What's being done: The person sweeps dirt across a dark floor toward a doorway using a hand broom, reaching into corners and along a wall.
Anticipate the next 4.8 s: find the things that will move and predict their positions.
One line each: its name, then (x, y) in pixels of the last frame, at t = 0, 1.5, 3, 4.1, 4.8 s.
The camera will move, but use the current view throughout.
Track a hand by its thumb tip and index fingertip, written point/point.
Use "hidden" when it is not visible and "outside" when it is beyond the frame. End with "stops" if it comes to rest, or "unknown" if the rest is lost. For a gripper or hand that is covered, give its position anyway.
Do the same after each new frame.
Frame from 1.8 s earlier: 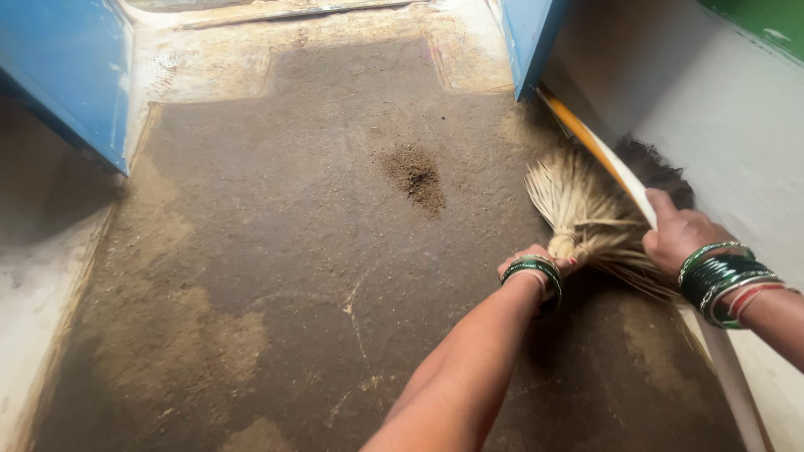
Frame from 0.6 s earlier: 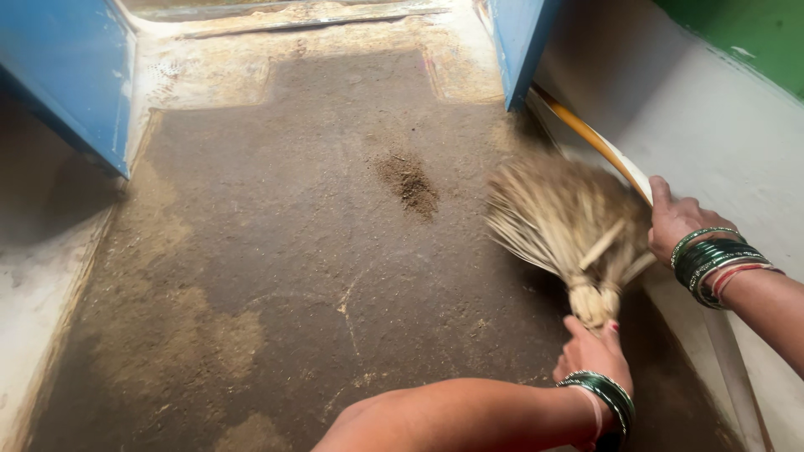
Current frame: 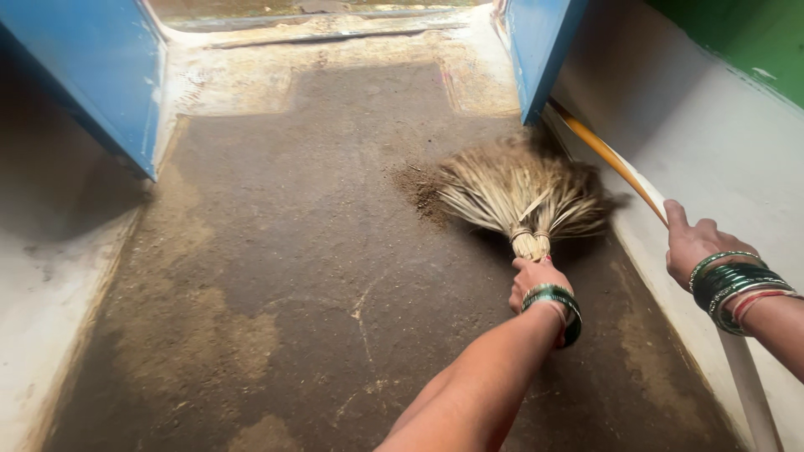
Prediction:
straw hand broom: (528, 216) (512, 170) (414, 281) (403, 266) (422, 204)
long orange and white stick: (666, 220) (551, 165) stops
left hand: (545, 257)/(528, 270) (572, 287)/(519, 258) (359, 227)/(360, 238) (349, 214)/(351, 222) (349, 231)/(352, 243)
right hand: (676, 247)/(674, 205) (499, 236)/(532, 227) (449, 310)/(459, 311) (415, 301)/(429, 311) (460, 232)/(469, 207)

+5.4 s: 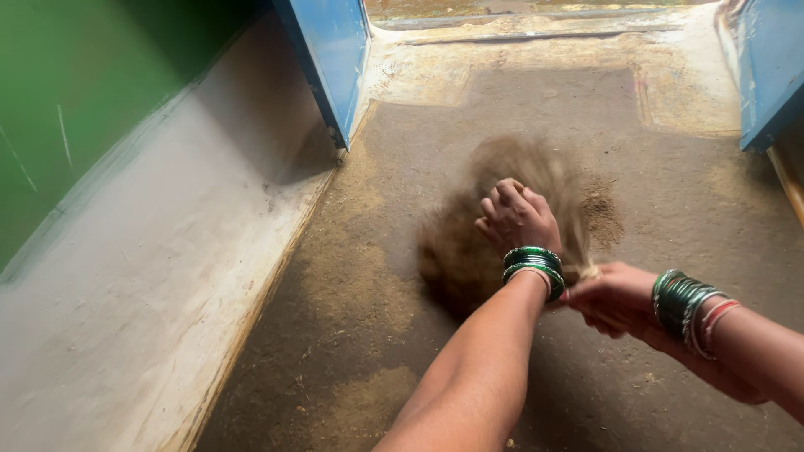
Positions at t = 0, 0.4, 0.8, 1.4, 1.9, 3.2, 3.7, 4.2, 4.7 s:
straw hand broom: (559, 257) (571, 219) (513, 205) (536, 197) (553, 219) (597, 157) (672, 78) outside outside
left hand: (528, 189)/(520, 187) (528, 230)/(527, 225) (478, 197)/(464, 198) (511, 223)/(507, 219) (562, 235)/(561, 234) (606, 200)/(603, 211) (705, 125)/(702, 148) (728, 52)/(716, 80) outside/(633, 2)
right hand: (564, 286)/(578, 302) (580, 259)/(598, 259) (522, 248)/(531, 237) (542, 236)/(554, 238) (571, 246)/(576, 236) (614, 180)/(611, 197) (726, 99)/(721, 126) (749, 9)/(741, 44) outside

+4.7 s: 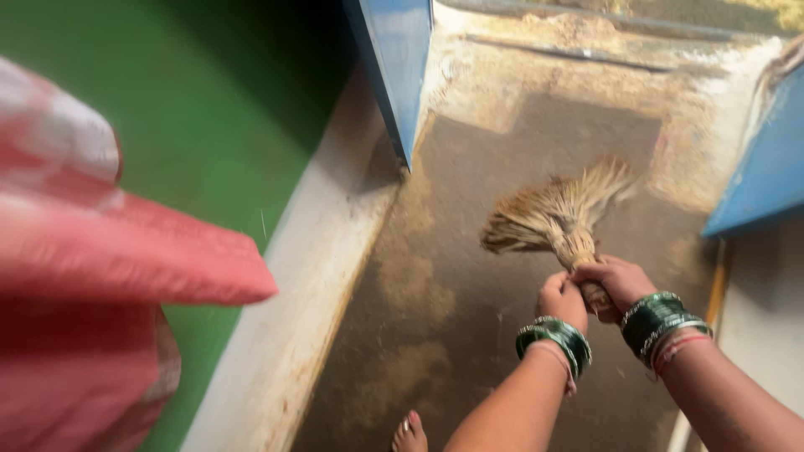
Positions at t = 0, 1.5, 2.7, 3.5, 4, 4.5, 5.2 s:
straw hand broom: (569, 232) (514, 256) (478, 245) (478, 241) (418, 277) (439, 244) (421, 271)
left hand: (572, 280)/(572, 277) (521, 290)/(526, 276) (493, 291)/(487, 277) (502, 283)/(501, 271) (437, 280)/(440, 276) (475, 264)/(465, 253) (445, 285)/(444, 283)
right hand: (577, 269)/(578, 268) (528, 287)/(530, 284) (496, 277)/(503, 263) (493, 269)/(499, 258) (465, 293)/(465, 276) (468, 259)/(465, 248) (455, 283)/(455, 273)

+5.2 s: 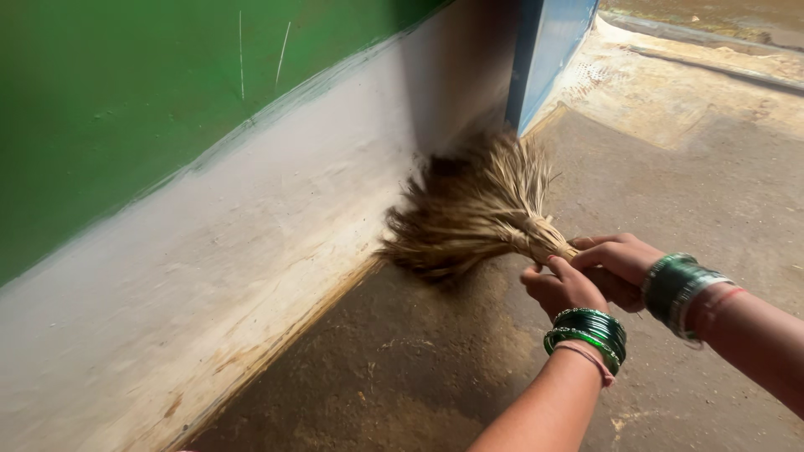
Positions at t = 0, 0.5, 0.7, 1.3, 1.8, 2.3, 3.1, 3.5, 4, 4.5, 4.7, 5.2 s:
straw hand broom: (505, 223) (635, 210) (696, 192) (597, 242) (756, 196) (605, 241) (779, 168) (672, 259) outside (764, 298) outside outside
left hand: (548, 255)/(538, 261) (646, 270)/(638, 271) (660, 272)/(647, 270) (665, 302)/(646, 295) (729, 295)/(688, 289) (608, 267)/(607, 295) (667, 307)/(666, 318) (664, 315)/(637, 318) (713, 340)/(685, 341) (619, 363)/(642, 392) (686, 357)/(658, 362) (734, 322)/(711, 342)
right hand: (571, 255)/(565, 248) (676, 255)/(685, 267) (707, 245)/(716, 249) (672, 305)/(665, 280) (776, 261)/(794, 235) (707, 313)/(697, 279) outside (787, 316)/(770, 291) outside outside outside outside

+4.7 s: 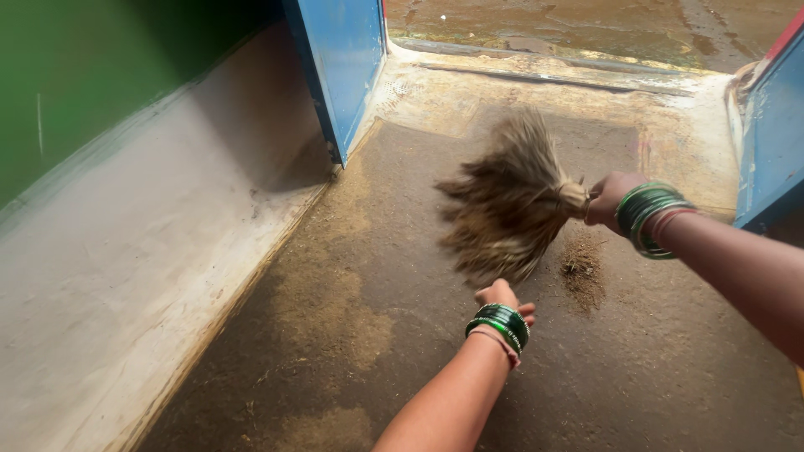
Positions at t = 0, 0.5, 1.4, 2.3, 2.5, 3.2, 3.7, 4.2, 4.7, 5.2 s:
straw hand broom: (538, 198) (518, 193) (585, 161) (556, 232) (572, 223) (592, 140) (482, 188) (516, 198) (508, 141) (435, 221)
left hand: (496, 291)/(486, 302) (504, 253)/(504, 273) (496, 267)/(526, 286) (514, 258)/(540, 281) (527, 254)/(549, 278) (514, 248)/(539, 270) (481, 247)/(507, 265) (485, 245)/(506, 256) (459, 240)/(459, 254) (442, 247)/(444, 258)
right hand: (586, 222)/(586, 216) (584, 201)/(582, 213) (624, 184)/(631, 177) (629, 236)/(627, 243) (634, 212)/(635, 219) (633, 181)/(638, 170) (536, 206)/(535, 212) (566, 228)/(570, 215) (531, 206)/(560, 169) (489, 260)/(485, 228)

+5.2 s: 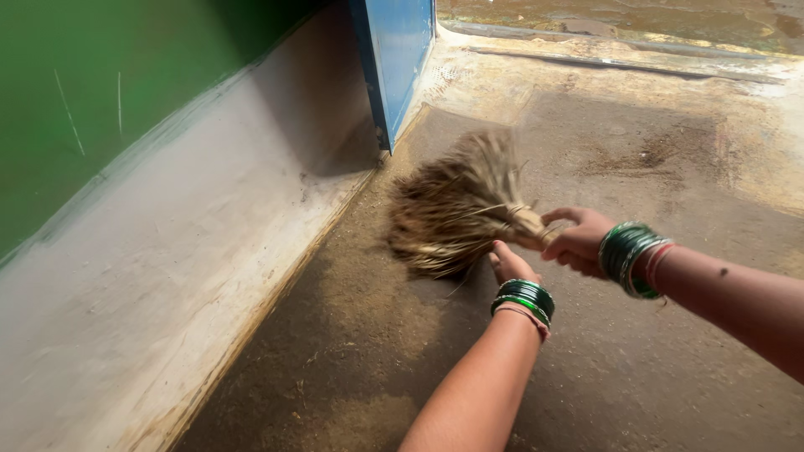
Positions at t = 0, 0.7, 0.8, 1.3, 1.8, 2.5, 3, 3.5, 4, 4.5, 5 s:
straw hand broom: (487, 216) (537, 164) (498, 177) (482, 203) (559, 156) (608, 178) (565, 181) (650, 195) (686, 214) (667, 268) (648, 216)
left hand: (491, 243)/(490, 254) (507, 236)/(501, 248) (499, 236)/(498, 247) (477, 259)/(485, 267) (501, 247)/(503, 259) (576, 245)/(576, 245) (632, 209)/(628, 212) (660, 257)/(611, 255) (644, 280)/(646, 284) (640, 300)/(605, 314) (638, 259)/(604, 254)
right hand: (546, 258)/(540, 224) (559, 218)/(578, 187) (540, 230)/(551, 198) (535, 238)/(534, 222) (577, 216)/(603, 189) (637, 222)/(641, 203) (638, 219)/(632, 216) (716, 151)/(721, 152) (750, 126)/(769, 131) (728, 174)/(738, 185) (714, 168)/(717, 174)

